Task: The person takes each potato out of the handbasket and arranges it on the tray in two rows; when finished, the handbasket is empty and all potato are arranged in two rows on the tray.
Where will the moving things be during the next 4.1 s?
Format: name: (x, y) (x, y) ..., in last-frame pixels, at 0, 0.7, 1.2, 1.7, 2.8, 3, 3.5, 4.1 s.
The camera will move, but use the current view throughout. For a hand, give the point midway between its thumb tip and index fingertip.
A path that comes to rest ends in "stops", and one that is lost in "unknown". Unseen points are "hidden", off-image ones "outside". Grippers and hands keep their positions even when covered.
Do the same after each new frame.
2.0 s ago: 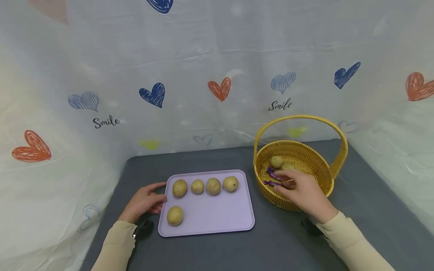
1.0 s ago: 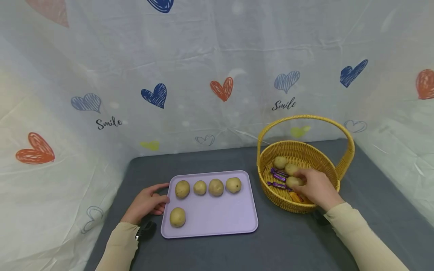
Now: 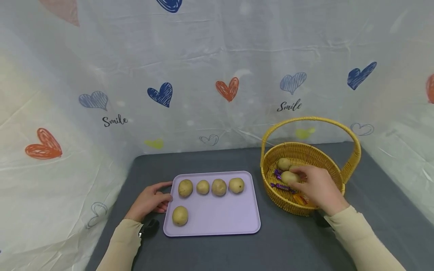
yellow-brown potato: (290, 178) (231, 189) (209, 205) (204, 210) stops
right hand: (288, 178) (228, 189) (205, 206) (200, 210) (199, 211) (199, 211) (200, 208) (269, 170)

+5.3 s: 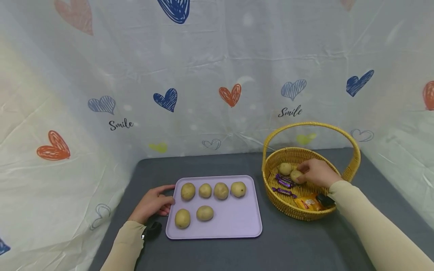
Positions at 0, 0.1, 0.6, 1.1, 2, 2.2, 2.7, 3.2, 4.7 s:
yellow-brown potato: (298, 177) (298, 177) (297, 175) (278, 174) (227, 207) (226, 209) (225, 212) stops
right hand: (296, 176) (296, 176) (293, 175) (274, 176) (225, 208) (223, 210) (222, 214) (222, 214) (277, 169)

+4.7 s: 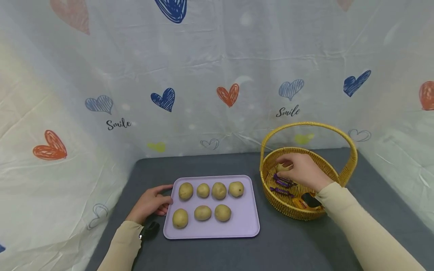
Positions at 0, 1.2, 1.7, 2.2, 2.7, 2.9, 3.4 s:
yellow-brown potato: (283, 168) (283, 169) (282, 170) (267, 182) (246, 204) (244, 209) (241, 212)
right hand: (274, 169) (280, 167) (277, 170) (263, 184) (242, 206) (240, 210) (238, 214)

